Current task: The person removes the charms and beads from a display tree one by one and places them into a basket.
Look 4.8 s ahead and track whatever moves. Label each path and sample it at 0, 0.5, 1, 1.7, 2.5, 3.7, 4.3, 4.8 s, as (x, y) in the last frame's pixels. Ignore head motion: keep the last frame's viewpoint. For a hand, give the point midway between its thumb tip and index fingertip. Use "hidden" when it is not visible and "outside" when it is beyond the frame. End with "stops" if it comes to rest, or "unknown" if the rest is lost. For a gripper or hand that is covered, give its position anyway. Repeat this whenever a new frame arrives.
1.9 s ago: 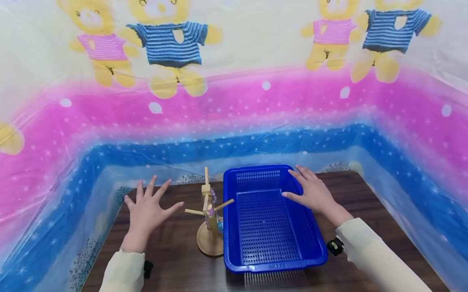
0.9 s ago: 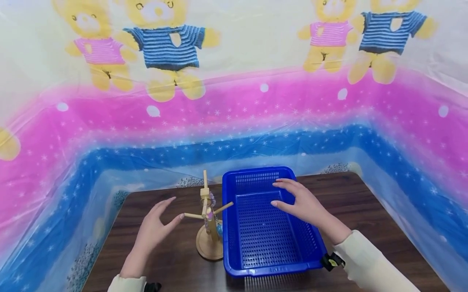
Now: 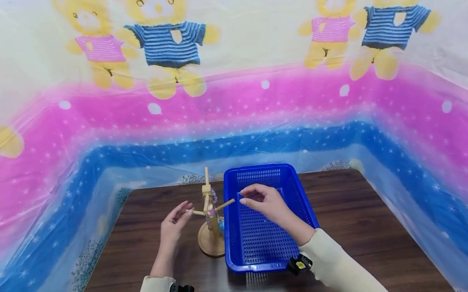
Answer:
pink and cream figure keychain: (211, 212) (211, 212) (211, 212) (211, 211) (211, 212) (208, 215) (208, 219) (208, 222)
right hand: (238, 194) (221, 193) (211, 194) (209, 195) (208, 196) (207, 202) (207, 206) (207, 207)

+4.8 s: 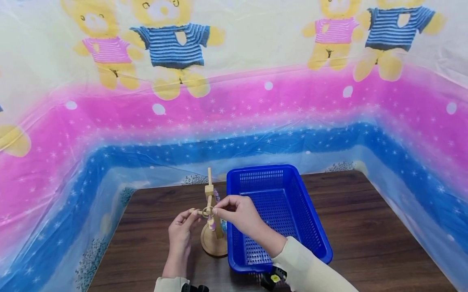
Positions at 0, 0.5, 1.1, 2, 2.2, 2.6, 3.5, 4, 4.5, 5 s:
pink and cream figure keychain: (211, 221) (210, 224) (215, 226) (234, 223) (240, 219) (244, 209) (246, 196) (247, 199) (250, 204) (247, 211)
right hand: (211, 207) (210, 209) (213, 211) (232, 208) (237, 205) (242, 195) (244, 184) (245, 188) (247, 192) (244, 199)

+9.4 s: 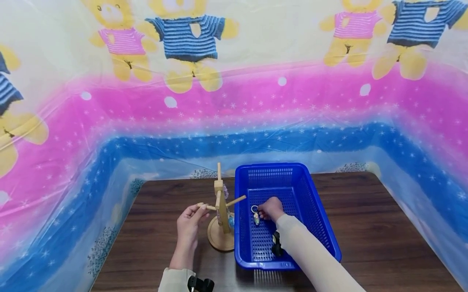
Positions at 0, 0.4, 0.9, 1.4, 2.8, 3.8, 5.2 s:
blue charm keychain: (232, 221) (232, 221) (232, 221) (232, 221) (232, 221) (232, 221) (227, 231)
left hand: (201, 203) (201, 203) (202, 203) (201, 203) (201, 205) (201, 205) (211, 193)
right hand: (253, 207) (253, 207) (252, 208) (253, 205) (247, 194) (238, 194) (228, 217)

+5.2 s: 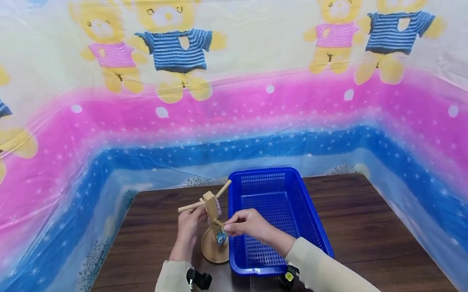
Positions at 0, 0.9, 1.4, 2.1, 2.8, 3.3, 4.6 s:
left hand: (204, 200) (208, 200) (205, 199) (180, 191) stops
right hand: (221, 223) (209, 229) (206, 229) (207, 230) (207, 230) (214, 220) (212, 221)

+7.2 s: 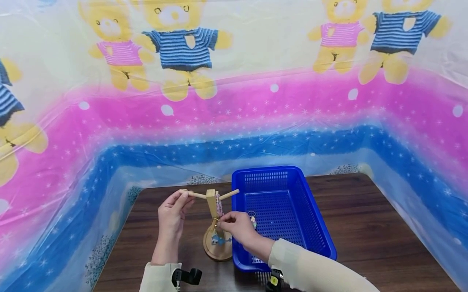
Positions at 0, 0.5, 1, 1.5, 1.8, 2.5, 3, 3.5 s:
blue charm keychain: (216, 238) (215, 241) (214, 244) (214, 246) (214, 247) (215, 249) stops
right hand: (215, 221) (214, 223) (213, 226) (212, 227) (211, 228) (211, 229) stops

